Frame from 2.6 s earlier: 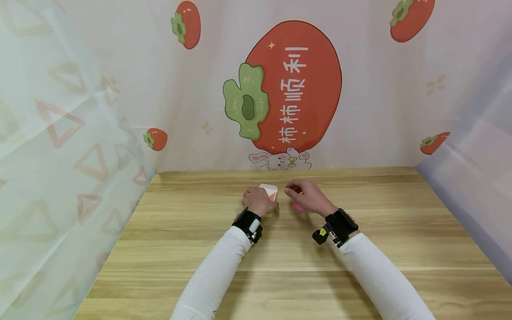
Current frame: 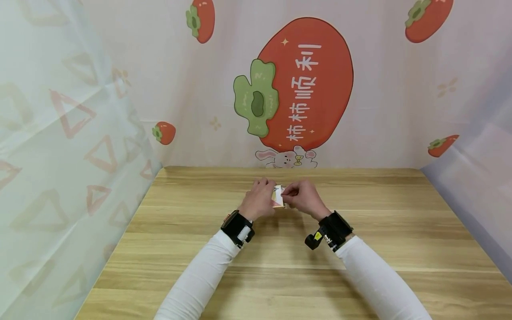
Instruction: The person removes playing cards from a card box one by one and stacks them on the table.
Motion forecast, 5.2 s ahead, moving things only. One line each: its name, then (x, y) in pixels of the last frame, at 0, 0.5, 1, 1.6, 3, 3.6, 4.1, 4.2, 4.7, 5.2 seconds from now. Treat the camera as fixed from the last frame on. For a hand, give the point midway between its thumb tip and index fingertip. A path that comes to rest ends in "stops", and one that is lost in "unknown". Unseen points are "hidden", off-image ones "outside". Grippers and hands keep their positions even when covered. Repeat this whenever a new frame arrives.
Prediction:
pink-backed playing card: hidden hidden (288, 197) (291, 198) (297, 198) (308, 188) (310, 188) (310, 190) (307, 192) (305, 194)
right hand: (278, 198) (280, 200) (290, 201) (295, 196) (290, 205) (302, 194) (304, 193) (303, 194) (301, 194) (300, 197)

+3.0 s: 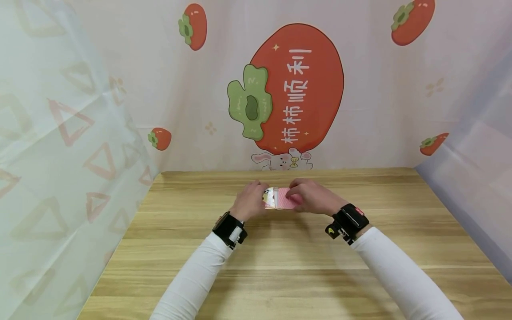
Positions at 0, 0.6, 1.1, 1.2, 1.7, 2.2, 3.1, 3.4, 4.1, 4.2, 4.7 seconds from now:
pink-backed playing card: (290, 198) (299, 188) (302, 188) (302, 190) (300, 193) (298, 194) (295, 193) (295, 193) (295, 193) (302, 199) (302, 199)
right hand: (286, 207) (297, 195) (299, 194) (298, 195) (296, 195) (296, 198) (295, 199) (295, 199) (296, 198) (296, 196) (278, 188)

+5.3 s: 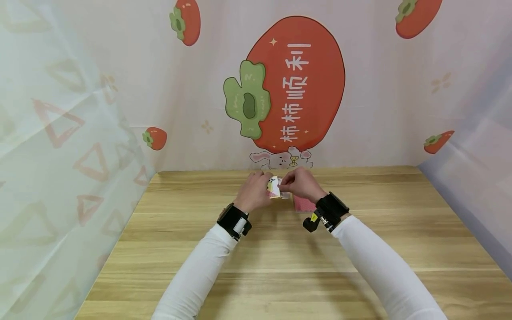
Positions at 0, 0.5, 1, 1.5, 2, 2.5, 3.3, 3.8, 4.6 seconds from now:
pink-backed playing card: hidden hidden (284, 187) (282, 186) (283, 184) (284, 182) (302, 187) (308, 191) (307, 196)
left hand: (269, 190) (270, 190) (266, 192) (263, 192) (263, 190) (263, 192) (259, 194) stops
right hand: (277, 189) (278, 190) (284, 190) (286, 188) (285, 195) (291, 188) (310, 179) (313, 180) (308, 184)

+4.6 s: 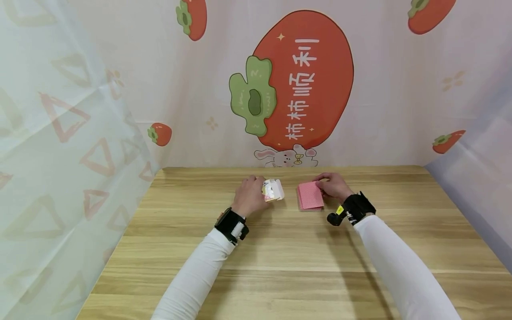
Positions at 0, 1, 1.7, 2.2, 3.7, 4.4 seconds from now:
right hand: (313, 182) (312, 186) (312, 187) (311, 186) (279, 193) (286, 192)

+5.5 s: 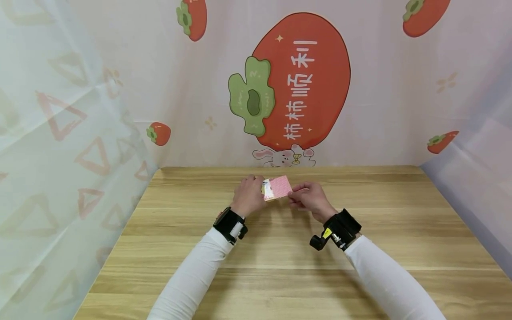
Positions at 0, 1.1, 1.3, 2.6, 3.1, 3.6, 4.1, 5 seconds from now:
pink-backed playing card: (281, 187) (283, 183) (284, 182) (308, 191) (309, 194) stops
right hand: (287, 193) (292, 187) (296, 185) (314, 180) (313, 184) (311, 186) stops

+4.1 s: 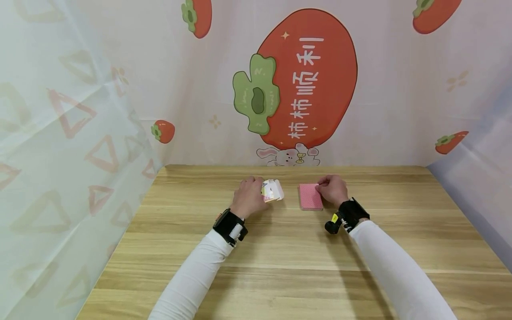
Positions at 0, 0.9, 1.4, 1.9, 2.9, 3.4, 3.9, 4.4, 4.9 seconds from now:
right hand: (315, 186) (314, 187) (314, 187) (313, 185) (279, 193) (278, 197) (281, 197) (287, 193) (285, 197)

